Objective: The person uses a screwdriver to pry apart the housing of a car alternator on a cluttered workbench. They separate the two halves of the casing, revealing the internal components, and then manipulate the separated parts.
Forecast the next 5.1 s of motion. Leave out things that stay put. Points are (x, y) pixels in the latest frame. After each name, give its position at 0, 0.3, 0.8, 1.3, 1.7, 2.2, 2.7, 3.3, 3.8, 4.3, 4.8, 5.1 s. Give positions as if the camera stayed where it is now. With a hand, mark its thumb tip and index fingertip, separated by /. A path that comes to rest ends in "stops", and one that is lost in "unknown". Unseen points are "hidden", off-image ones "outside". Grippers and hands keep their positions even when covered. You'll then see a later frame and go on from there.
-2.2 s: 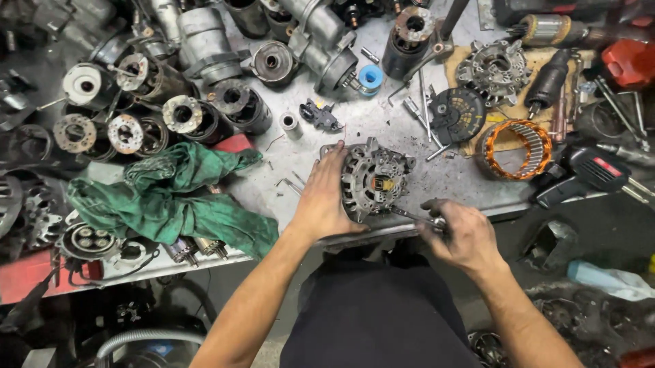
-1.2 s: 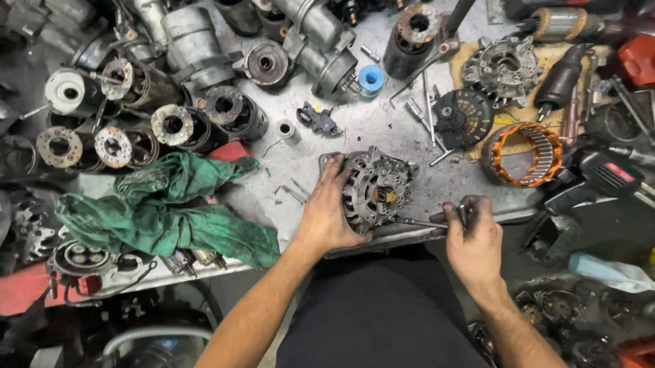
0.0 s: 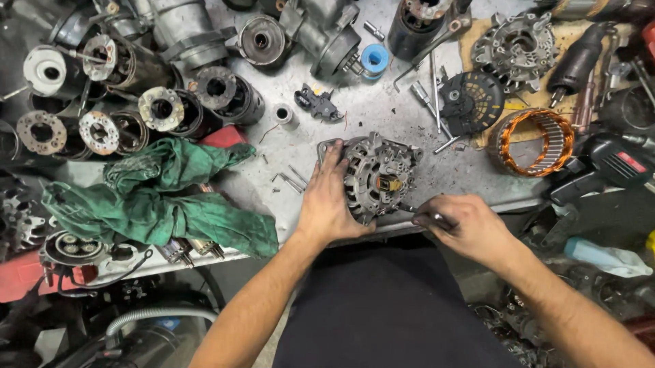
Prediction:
T-handle socket wrench: (420, 213) (420, 215) (416, 218) (444, 212) (449, 213) (449, 211) (453, 213) (443, 216) (446, 208) (443, 211) (448, 207) (448, 205)
left hand: (370, 220)/(346, 163) (368, 225)/(347, 162) (362, 226)/(352, 154) (395, 221)/(357, 150) (414, 221)/(428, 207) (423, 220)/(425, 208) (427, 220)/(429, 210) (426, 222)/(434, 213) (426, 214)/(435, 206) (419, 225)/(443, 199) (427, 216)/(430, 208) (427, 219)/(434, 207)
right hand: (420, 222)/(427, 215) (426, 213)/(441, 223) (406, 234)/(417, 228) (458, 229)/(459, 190) (467, 230)/(464, 225) (449, 215)/(449, 196) (453, 232)/(463, 195) (494, 229)/(498, 220) (502, 218)/(494, 198) (462, 212)/(476, 215) (496, 220)/(498, 204) (469, 228)/(460, 213)

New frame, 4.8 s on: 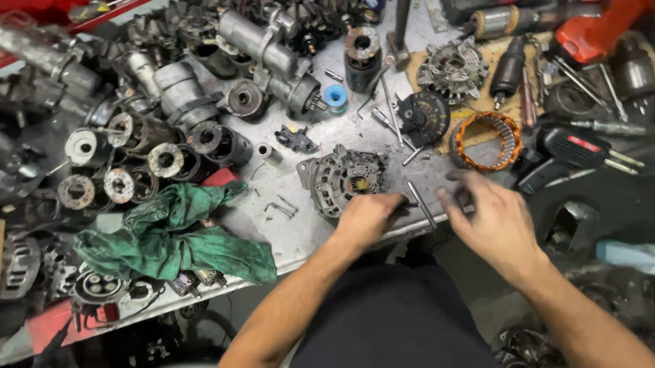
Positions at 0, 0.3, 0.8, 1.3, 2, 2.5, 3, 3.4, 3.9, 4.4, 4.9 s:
right hand: (441, 201)/(443, 188) (421, 212)/(413, 202) (422, 218)/(431, 210) (440, 197)/(450, 187) (445, 208)/(452, 190) (429, 211)/(423, 198) (431, 201)/(444, 178) (425, 219)/(416, 209) (427, 207)/(423, 197) (421, 202)/(430, 201) (441, 207)/(428, 185)

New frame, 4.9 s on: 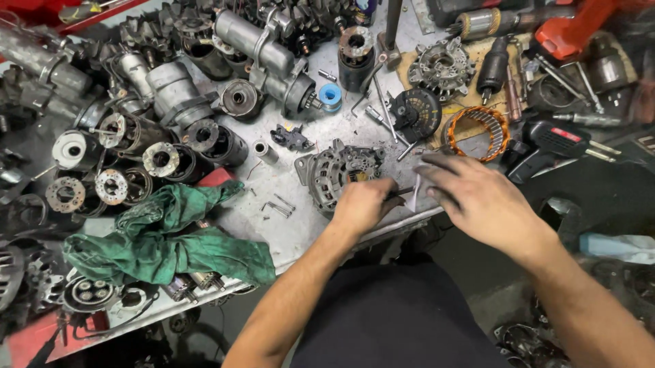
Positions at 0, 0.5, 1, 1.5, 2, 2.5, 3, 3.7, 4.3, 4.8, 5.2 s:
T-handle socket wrench: (407, 190) (409, 186) (440, 182) (442, 178) (435, 180) (427, 187) (478, 204) (453, 210) (423, 196) (403, 149) (395, 140)
long thin bolt: hidden hidden hidden hidden hidden hidden hidden hidden hidden (275, 197) (271, 180)
left hand: (395, 203)/(387, 196) (397, 203)/(387, 193) (382, 204)/(392, 190) (387, 206)/(389, 197) (394, 206)/(396, 194) (379, 198)/(382, 190) (387, 193)/(385, 197) (405, 205)/(404, 207) (410, 192)/(410, 187) (283, 209)/(284, 211) (280, 197)/(276, 193)
right hand: (433, 194)/(420, 174) (429, 181)/(422, 159) (400, 202)/(400, 177) (402, 194)/(400, 164) (400, 191)/(394, 176) (393, 195)/(389, 199) (466, 186)/(453, 191) (433, 201)/(426, 205) (404, 213)/(401, 205) (413, 189)/(406, 174) (401, 172)/(403, 160)

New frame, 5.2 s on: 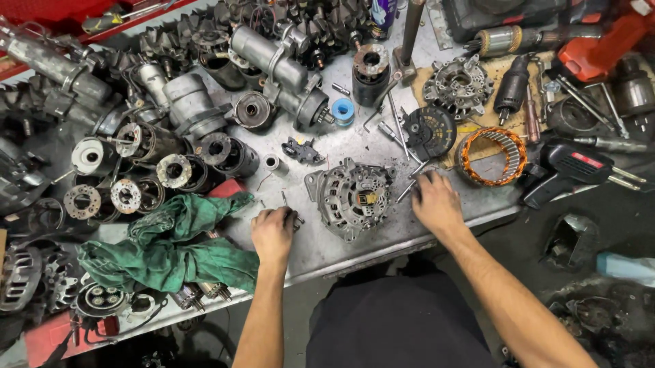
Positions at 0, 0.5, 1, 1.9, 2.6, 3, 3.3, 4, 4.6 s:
silver car alternator: (354, 196) (353, 196) (355, 200) (368, 194) (357, 194) (369, 187) (361, 192) stops
T-handle socket wrench: (413, 185) (427, 214) stops
long flat screwdriver with dark handle: (398, 123) (392, 116) (435, 155) (460, 209) (448, 222) (446, 221) (453, 223) (447, 242) (427, 233)
left hand: (292, 215)/(289, 211) (344, 245)/(329, 171) (343, 248)/(350, 166) (365, 237)/(372, 174) (363, 233)/(326, 183) (380, 224)/(336, 170) (371, 230)/(329, 176) (354, 202)/(317, 181) (349, 194)/(318, 171)
right hand: (416, 192)/(418, 180) (404, 150)/(404, 142) (446, 175)/(449, 173) (478, 235)/(467, 240) (466, 251)/(457, 255) (462, 251)/(453, 242) (467, 253)/(461, 244) (479, 268)/(465, 252) (475, 259)/(452, 233)

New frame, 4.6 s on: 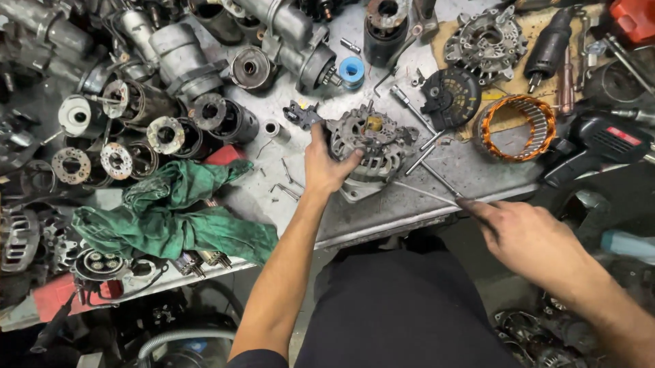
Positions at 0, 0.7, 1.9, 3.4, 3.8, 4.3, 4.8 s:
silver car alternator: (368, 149) (373, 144) (380, 147) (380, 142) stops
long flat screwdriver with dark handle: (442, 199) (448, 190) (449, 211) (432, 219) (436, 215) (444, 213) (465, 201)
left hand: (359, 153)/(326, 126) (362, 136)/(326, 135) (381, 177)/(350, 125) (387, 175)/(352, 133) (392, 183)/(347, 129) (398, 180)/(355, 123) (393, 183)/(363, 132)
right hand: (490, 229)/(469, 200) (490, 224)/(471, 190) (469, 238)/(474, 235) (448, 252)/(452, 245) (450, 248)/(454, 242) (458, 240)/(462, 237) (489, 229)/(497, 229)

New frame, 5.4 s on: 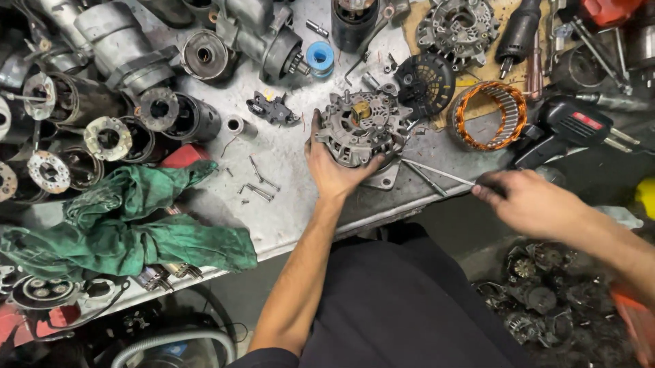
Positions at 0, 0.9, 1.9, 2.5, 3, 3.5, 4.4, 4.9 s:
silver car alternator: (362, 133) (393, 142) (408, 154) (386, 156) (376, 150) (384, 145) stops
long flat screwdriver with dark handle: (453, 178) (466, 210) (456, 141) (437, 133) (442, 126) (441, 212) (434, 205) (425, 211)
left hand: (380, 157)/(327, 119) (408, 187)/(356, 118) (406, 166)/(384, 141) (384, 188)/(344, 128) (398, 162)/(336, 129) (403, 154)/(337, 116) (396, 151)/(343, 100) (402, 143)/(341, 100)
right hand: (483, 193)/(485, 191) (495, 232)/(495, 230) (426, 196)/(452, 188) (411, 190)/(438, 174) (426, 169)/(442, 168) (467, 232)/(464, 233) (460, 221)/(456, 222) (452, 232)/(448, 242)

